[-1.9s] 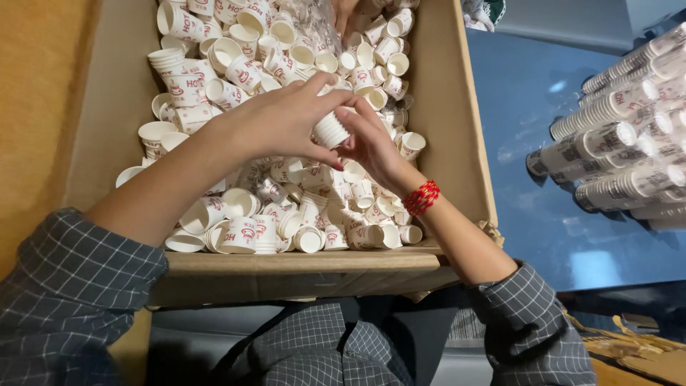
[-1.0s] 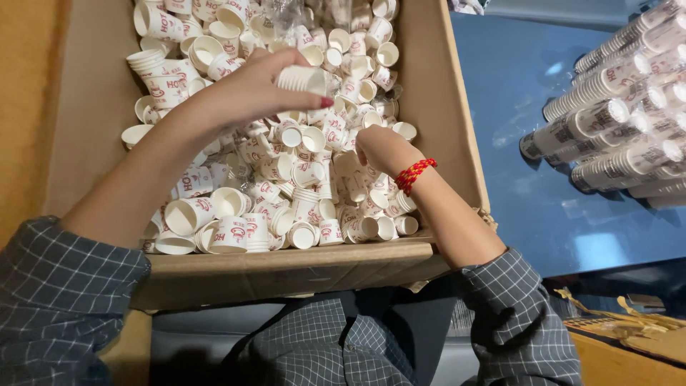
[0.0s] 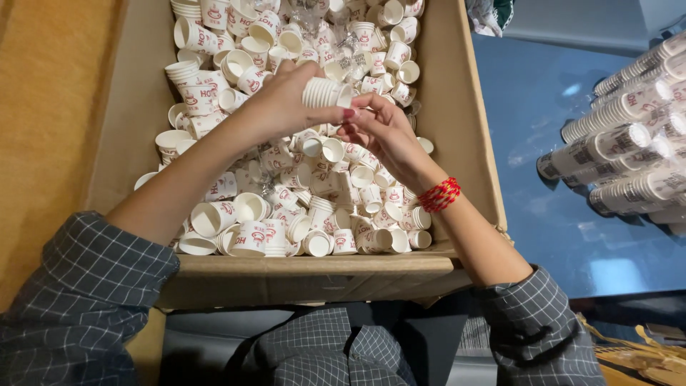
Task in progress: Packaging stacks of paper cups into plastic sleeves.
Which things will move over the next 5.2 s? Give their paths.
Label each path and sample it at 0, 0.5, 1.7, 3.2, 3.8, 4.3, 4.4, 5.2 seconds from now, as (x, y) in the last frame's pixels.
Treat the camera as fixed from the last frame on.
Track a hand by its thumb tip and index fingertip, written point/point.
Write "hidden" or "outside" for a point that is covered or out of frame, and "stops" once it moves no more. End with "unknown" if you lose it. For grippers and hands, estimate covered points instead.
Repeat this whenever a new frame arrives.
tall stack of paper cups: (324, 94) (302, 146) (295, 113) (287, 147) (306, 143) (284, 164) (295, 175) (278, 153)
white paper cup: hidden (328, 194) (343, 118) hidden hidden hidden hidden hidden
left hand: (347, 121)/(320, 83) (308, 169)/(292, 135) (315, 133)/(293, 99) (266, 167)/(292, 137) (287, 171)/(323, 132) (250, 175)/(304, 150) (262, 188)/(319, 163) (248, 155)/(280, 139)
right hand: (355, 113)/(350, 106) (350, 195)/(333, 197) (342, 129)/(352, 114) (334, 178)/(328, 182) (336, 146)/(337, 130) (347, 236)/(329, 214) (335, 239)/(317, 225) (346, 232)/(333, 226)

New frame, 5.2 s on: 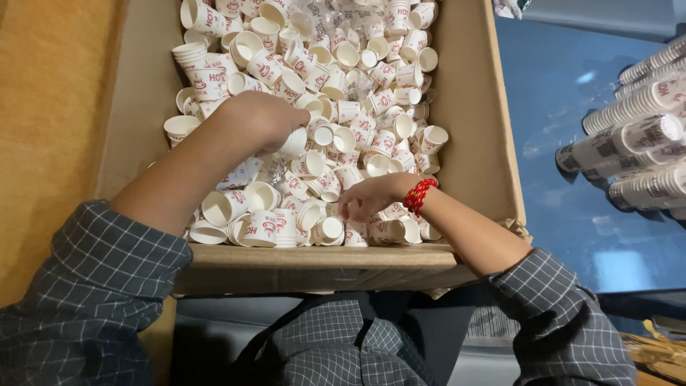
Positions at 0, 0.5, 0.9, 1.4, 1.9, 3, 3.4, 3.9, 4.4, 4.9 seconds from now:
tall stack of paper cups: (292, 140) (296, 137) (322, 139) (317, 133) (294, 138) (322, 121) (332, 123) (325, 155) (355, 188) (334, 168)
white paper cup: hidden (339, 203) (343, 135) hidden hidden hidden hidden hidden hidden hidden
short stack of paper cups: hidden hidden hidden hidden (362, 197) (358, 97) hidden hidden hidden hidden
left hand: (261, 142)/(294, 126) (269, 137)/(295, 123) (296, 163)/(337, 103) (289, 154)/(331, 119) (258, 144)/(303, 127) (298, 147)/(330, 82) (301, 143)/(362, 96) (289, 165)/(345, 141) (332, 210)/(408, 182) (316, 194)/(376, 160)
right hand: (357, 223)/(344, 217) (344, 203)/(323, 200) (351, 132)/(341, 115) (361, 150)/(347, 125) (371, 227)/(360, 193) (366, 115)/(367, 94) (350, 135)/(339, 118) (391, 172)/(372, 146) (398, 163)/(399, 147) (409, 172)/(405, 154)

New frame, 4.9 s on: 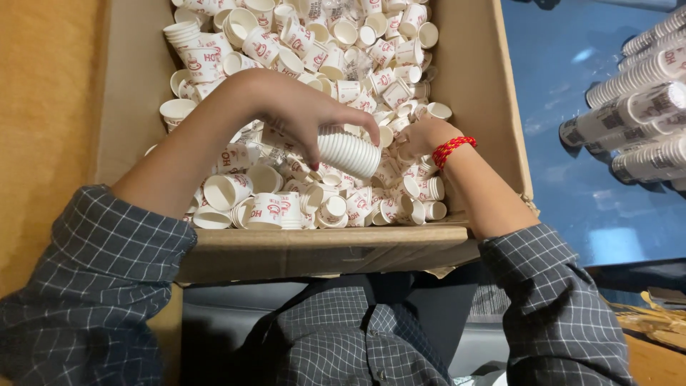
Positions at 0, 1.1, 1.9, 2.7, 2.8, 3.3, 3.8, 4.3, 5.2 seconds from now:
tall stack of paper cups: (332, 148) (341, 120) (379, 88) (673, 223) (651, 256) (589, 257) stops
clear plastic sleeve: hidden hidden hidden hidden hidden hidden (261, 128) (280, 137) (546, 359)
left hand: (314, 176)/(375, 139) (332, 142)/(370, 101) (380, 45)/(379, 57) (320, 0)/(338, 33) (314, 8)/(333, 40) (269, 75)/(257, 53) (269, 90)/(259, 58) (291, 133)/(289, 129) outside
right hand: (407, 153)/(404, 135) (365, 125)/(358, 113) (359, 119)/(360, 77) (572, 223)/(585, 198) (567, 246)/(587, 236) (527, 257)/(561, 258) (536, 271)/(559, 263) (534, 279)/(560, 273) outside/(617, 327)

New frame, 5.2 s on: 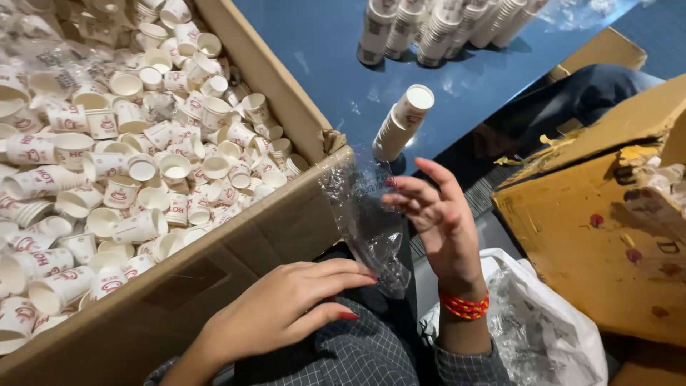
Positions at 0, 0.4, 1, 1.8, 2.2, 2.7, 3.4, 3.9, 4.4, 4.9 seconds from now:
tall stack of paper cups: (401, 124) (401, 124) (401, 124) (401, 124) (401, 124) (401, 124) (408, 128) (417, 162) (402, 244) (403, 259)
clear plastic sleeve: (367, 220) (400, 279) (374, 277) (383, 255) (384, 243) (364, 115) (408, 123) (417, 162) (397, 266) (401, 264)
left hand: (350, 315)/(370, 282) (344, 256)/(350, 239) (364, 215)/(360, 212) (400, 207)/(399, 193) (408, 223)/(409, 207) (384, 124)/(389, 117) (385, 144)/(382, 134) (383, 172)/(384, 166) (369, 184)/(373, 197) (385, 213)/(380, 216)
right hand: (455, 213)/(418, 160) (397, 204)/(392, 200) (405, 203)/(415, 208) (431, 183)/(443, 178) (428, 176)/(442, 174) (446, 108)/(463, 101) (419, 146)/(417, 143) (412, 180)/(412, 175) (417, 196)/(411, 195) (430, 202)/(423, 201)

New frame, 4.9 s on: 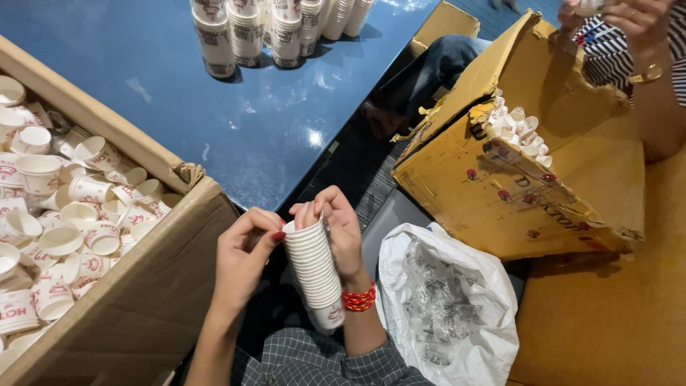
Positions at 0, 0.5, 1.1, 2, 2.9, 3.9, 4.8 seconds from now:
tall stack of paper cups: (315, 273) (281, 307) (284, 284) (312, 303) (350, 195) (294, 273) (267, 307)
clear plastic sleeve: (315, 279) (280, 311) (283, 284) (312, 303) (350, 194) (294, 276) (267, 307)
left hand: (285, 232)/(281, 237) (278, 226)/(279, 237) (278, 234)/(279, 236) (339, 315)/(328, 245) (290, 268)/(275, 227) (307, 279)/(284, 231) (271, 268)/(283, 274)
right hand: (328, 206)/(322, 207) (289, 283)/(291, 261) (308, 274)/(306, 268) (337, 264)/(332, 262) (354, 208)/(362, 210) (305, 250)/(296, 241) (269, 326)/(256, 290)

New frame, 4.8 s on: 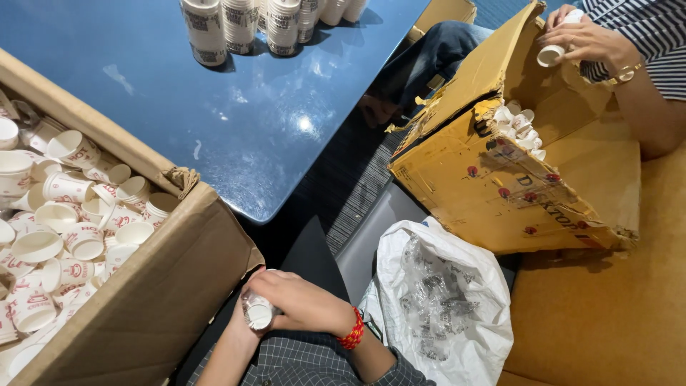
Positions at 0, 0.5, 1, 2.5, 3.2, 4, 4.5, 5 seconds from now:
tall stack of paper cups: (257, 309) (241, 298) (247, 295) (302, 106) (326, 31) stops
clear plastic sleeve: (257, 309) (241, 298) (247, 295) (302, 106) (326, 31) stops
left hand: (260, 266)/(273, 271) (259, 266)/(270, 267) (252, 271)/(258, 272) (265, 270)/(282, 262) (267, 273)/(285, 264) (211, 360)/(227, 312) outside outside
right hand: (260, 330)/(246, 293) (232, 328)/(219, 283) (230, 306)/(236, 283) (278, 133)/(301, 114) (321, 74)/(356, 48) (250, 127)/(264, 97) (193, 171)/(178, 137) (196, 176)/(178, 141)

